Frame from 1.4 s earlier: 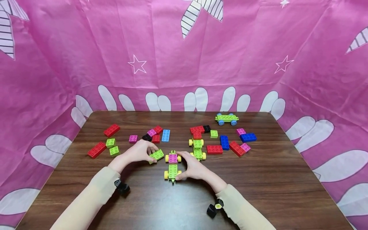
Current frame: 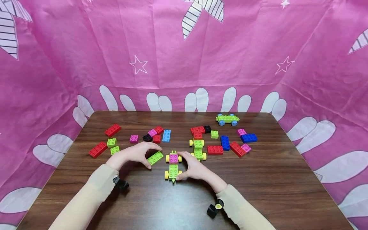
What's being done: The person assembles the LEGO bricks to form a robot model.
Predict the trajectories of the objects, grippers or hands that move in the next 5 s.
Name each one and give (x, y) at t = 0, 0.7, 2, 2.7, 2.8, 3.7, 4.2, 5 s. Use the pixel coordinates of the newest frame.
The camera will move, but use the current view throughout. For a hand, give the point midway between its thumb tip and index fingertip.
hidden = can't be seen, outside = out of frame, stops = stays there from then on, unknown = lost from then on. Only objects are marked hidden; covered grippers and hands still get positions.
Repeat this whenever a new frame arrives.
long lime green brick: (155, 158) (155, 158) (162, 151) (171, 157) stops
left hand: (160, 160) (158, 160) (166, 153) (176, 159) stops

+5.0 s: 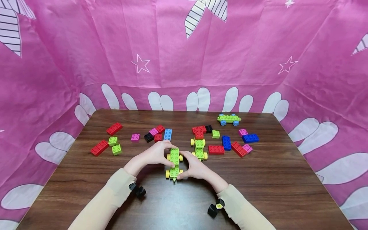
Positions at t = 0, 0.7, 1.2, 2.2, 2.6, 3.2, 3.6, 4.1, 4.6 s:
left hand: (180, 159) (180, 159) (180, 159) (179, 157) (179, 157) (165, 140) stops
right hand: (180, 166) (180, 166) (180, 166) (181, 166) (181, 165) (181, 157) stops

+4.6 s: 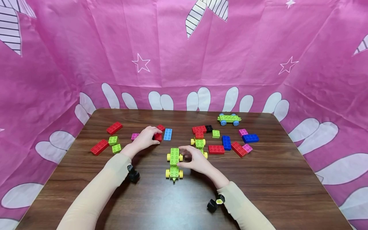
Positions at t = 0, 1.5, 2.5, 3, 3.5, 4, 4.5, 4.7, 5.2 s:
small red square brick: (158, 137) (163, 138) (171, 148) (173, 150) stops
left hand: (163, 138) (167, 140) (176, 149) (177, 151) stops

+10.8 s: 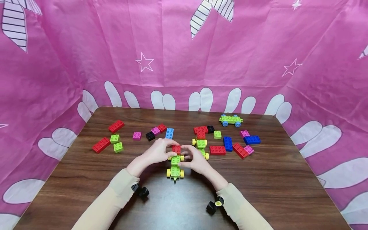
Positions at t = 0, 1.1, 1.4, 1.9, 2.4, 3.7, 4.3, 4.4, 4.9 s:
long lime green brick: (176, 159) (176, 158) (176, 158) (177, 157) (179, 148) (181, 141) stops
lime green car base with yellow wheels: (175, 170) (175, 170) (176, 170) (175, 169) (178, 159) (180, 151) stops
small red square brick: (177, 149) (176, 149) (176, 149) (177, 148) (180, 138) (181, 132) stops
left hand: (181, 151) (177, 155) (178, 157) (180, 155) (182, 145) (184, 138) (184, 136) (183, 136) (177, 135)
right hand: (182, 157) (183, 155) (182, 155) (184, 154) (186, 144) (187, 137) stops

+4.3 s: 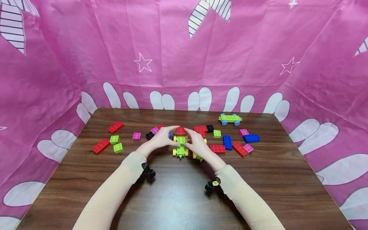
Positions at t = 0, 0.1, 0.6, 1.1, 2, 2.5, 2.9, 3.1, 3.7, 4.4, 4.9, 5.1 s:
long light blue brick: (171, 136) (171, 136) (171, 136) (171, 136) (169, 134) (170, 134) (170, 134) (169, 133) (166, 129) (173, 137) (180, 160) (183, 167)
left hand: (183, 136) (183, 136) (177, 134) (175, 132) (176, 134) (176, 134) (175, 133) (175, 132) (172, 128) (178, 136) (186, 159) (189, 167)
right hand: (187, 136) (187, 136) (186, 137) (187, 139) (188, 140) (188, 141) (188, 141) (188, 142) (190, 142) (188, 148) (192, 167) (193, 174)

